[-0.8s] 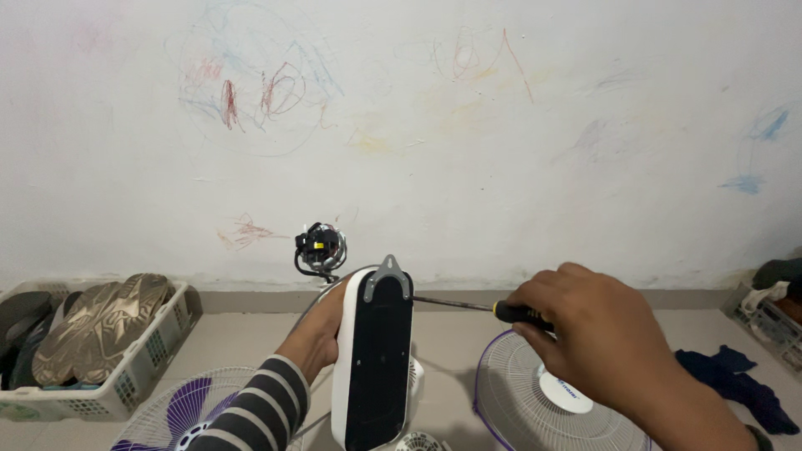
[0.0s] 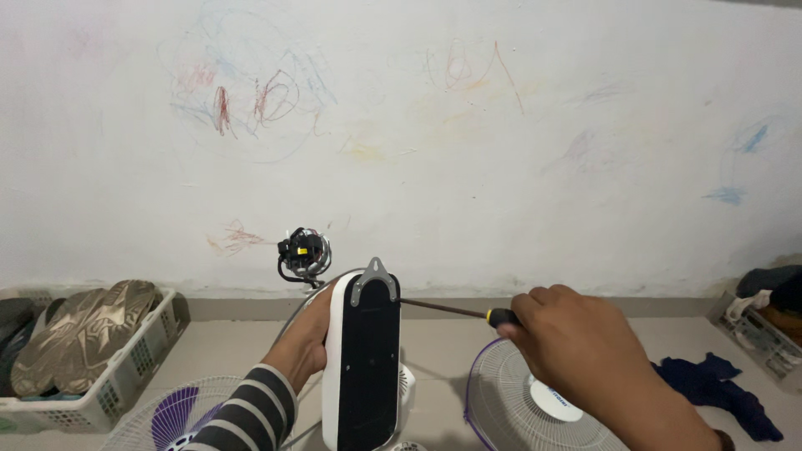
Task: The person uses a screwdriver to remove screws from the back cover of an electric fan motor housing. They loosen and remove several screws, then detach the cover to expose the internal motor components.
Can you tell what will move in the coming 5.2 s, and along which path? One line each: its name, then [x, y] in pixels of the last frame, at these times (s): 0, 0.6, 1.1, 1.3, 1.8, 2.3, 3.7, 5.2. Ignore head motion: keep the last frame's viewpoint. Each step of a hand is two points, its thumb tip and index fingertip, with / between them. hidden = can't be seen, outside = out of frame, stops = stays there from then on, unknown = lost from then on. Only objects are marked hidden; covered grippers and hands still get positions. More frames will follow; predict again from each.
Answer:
white wall fan body with black back cover: [363, 353] [361, 354] [363, 355] [363, 352] [353, 305] [333, 292] [338, 300] [338, 307]
black and yellow screwdriver: [480, 314] [481, 326] [482, 323] [481, 317] [479, 261] [457, 266] [450, 279] [435, 280]
left hand: [355, 276]/[370, 285] [359, 282]/[377, 288] [359, 278]/[376, 289] [356, 276]/[372, 282] [346, 222]/[367, 237] [321, 211]/[343, 225] [325, 221]/[344, 230] [325, 230]/[346, 236]
right hand: [505, 338]/[528, 327] [500, 341]/[525, 330] [502, 351]/[527, 325] [499, 334]/[529, 332] [512, 275]/[530, 264] [487, 293]/[500, 268] [469, 299]/[478, 294] [464, 299]/[474, 302]

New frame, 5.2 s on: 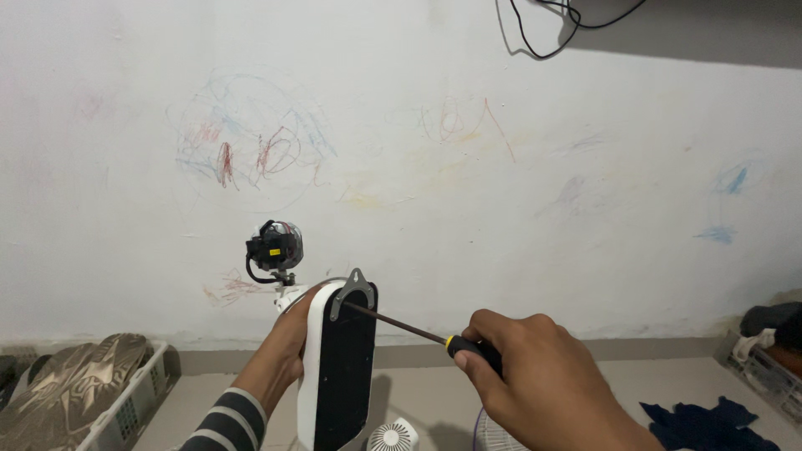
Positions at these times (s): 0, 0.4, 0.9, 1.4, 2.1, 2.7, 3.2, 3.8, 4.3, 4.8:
right hand: [462, 357]/[472, 359] [463, 357]/[476, 361] [465, 355]/[477, 358] [469, 360]/[483, 366] [461, 367]/[478, 363] [462, 364]/[484, 357] [464, 370]/[489, 346] [460, 368]/[494, 366] [454, 362]/[486, 366] [460, 359]/[485, 372]

